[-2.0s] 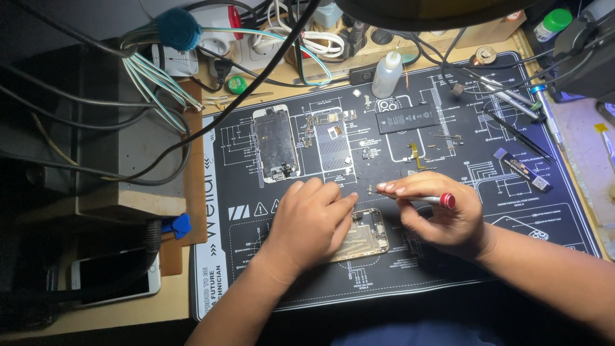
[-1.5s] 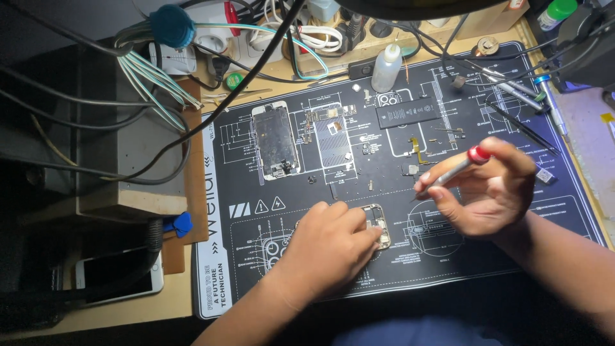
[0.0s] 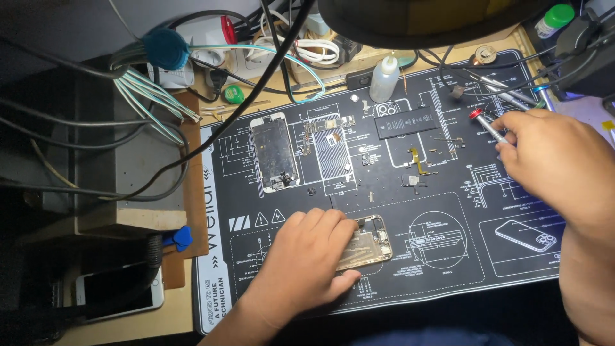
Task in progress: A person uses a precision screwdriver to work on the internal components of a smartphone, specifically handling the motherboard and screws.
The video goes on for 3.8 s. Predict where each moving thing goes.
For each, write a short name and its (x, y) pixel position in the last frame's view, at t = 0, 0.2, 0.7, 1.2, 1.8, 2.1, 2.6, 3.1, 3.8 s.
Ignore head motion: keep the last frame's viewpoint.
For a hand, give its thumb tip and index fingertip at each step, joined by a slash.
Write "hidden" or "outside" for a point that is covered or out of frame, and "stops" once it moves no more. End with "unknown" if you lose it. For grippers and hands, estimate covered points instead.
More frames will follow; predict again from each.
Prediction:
gold phone rear housing: (348, 245) (348, 244) (354, 240) (363, 215) (414, 256) (416, 259) (412, 258) (418, 258) (422, 264)
left hand: (361, 277)/(348, 230) (357, 268)/(345, 234) (361, 259)/(352, 220) (384, 231)/(339, 180) (356, 231)/(370, 224) (370, 250)/(369, 244) (363, 251)/(360, 247) (364, 250)/(364, 252) (364, 258)/(365, 260)
right hand: (508, 147)/(498, 130) (511, 140)/(498, 127) (488, 132)/(497, 131) (385, 218)/(377, 219) (391, 214)/(401, 240) (388, 218)/(398, 246) (393, 260)/(379, 251) (399, 260)/(386, 252) (406, 264)/(392, 261)

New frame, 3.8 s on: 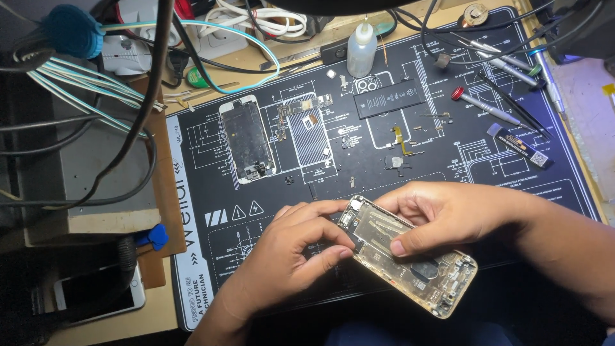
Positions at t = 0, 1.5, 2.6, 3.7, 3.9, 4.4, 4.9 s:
gold phone rear housing: (407, 256) (402, 253) (364, 217) (354, 224) (354, 224) (353, 229) (349, 230)
left hand: (346, 251)/(349, 252) (341, 259)/(349, 259) (347, 207)/(330, 187) (342, 198)/(345, 188) (341, 199)/(345, 188) (348, 205)/(340, 192) (344, 206)/(343, 201)
right hand: (390, 257)/(377, 253) (391, 260)/(366, 256) (367, 223)/(384, 173) (364, 205)/(352, 188) (365, 205)/(352, 198) (377, 194)/(360, 192) (375, 200)/(367, 185)

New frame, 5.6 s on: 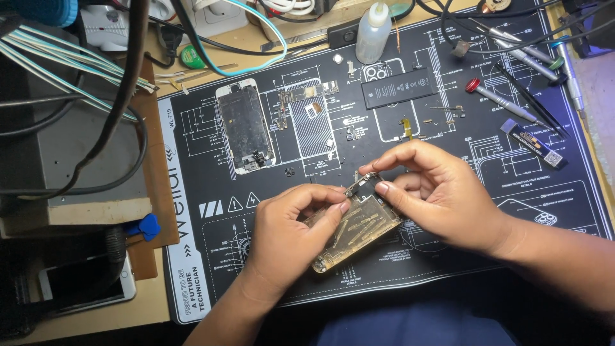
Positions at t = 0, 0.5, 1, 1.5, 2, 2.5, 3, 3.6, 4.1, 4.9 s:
gold phone rear housing: (354, 225) (352, 228) (350, 227) (354, 223) (354, 227) (359, 230) (355, 237) (354, 241) (354, 224) (328, 230)
left hand: (344, 205)/(343, 200) (355, 206)/(343, 190) (343, 200)/(342, 197) (335, 197)/(335, 202) (326, 202)/(326, 201) (340, 213)/(335, 220) (320, 199)/(318, 202) (273, 121)/(239, 73) (333, 203)/(345, 197) (317, 201)/(332, 193)
right hand: (381, 190)/(378, 172) (380, 192)/(379, 174) (378, 197)/(376, 178) (379, 189)/(377, 171) (380, 188)/(378, 170) (377, 190)/(376, 173) (378, 194)/(381, 178) (378, 198)/(378, 184) (383, 180)/(383, 169) (365, 61)/(398, 21)

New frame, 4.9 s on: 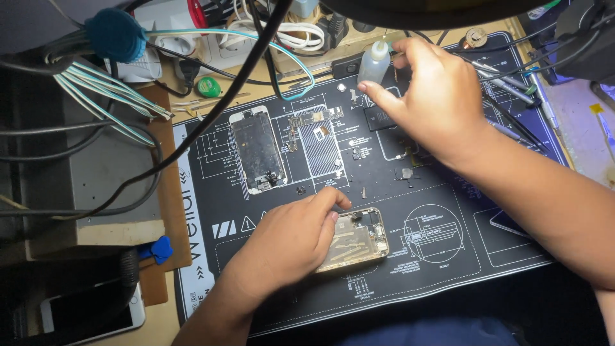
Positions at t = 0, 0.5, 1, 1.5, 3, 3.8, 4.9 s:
gold phone rear housing: (340, 243) (341, 245) (346, 258) (356, 254) stops
translucent plastic squeeze bottle: (374, 64) (404, 115) (460, 152) (450, 166) stops
left hand: (330, 216)/(342, 208) (340, 224)/(342, 217) (340, 227)/(347, 211) (340, 234)/(347, 207) (348, 199)/(342, 204) (340, 208)/(328, 197) (330, 241)/(333, 222)
right hand: (366, 89)/(395, 55) (408, 130)/(405, 97) (459, 166)/(448, 131) (454, 183)/(434, 147) (451, 180)/(434, 143) (447, 182)/(435, 142) (448, 184)/(434, 150)

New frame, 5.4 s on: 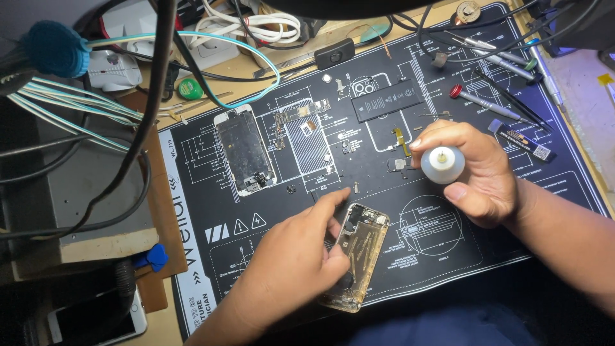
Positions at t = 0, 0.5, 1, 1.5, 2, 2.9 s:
gold phone rear housing: (353, 258) (345, 254) (329, 245) (319, 235) (216, 128) (294, 211)
left hand: (331, 256)/(347, 192) (325, 244)/(349, 199) (328, 241)/(337, 181) (314, 218)/(312, 159) (216, 144)/(199, 111) (276, 204)/(271, 163)
right hand: (450, 190)/(417, 149) (417, 187)/(412, 154) (419, 184)/(415, 152) (423, 182)/(420, 149) (426, 184)/(422, 150) (426, 188)/(420, 157)

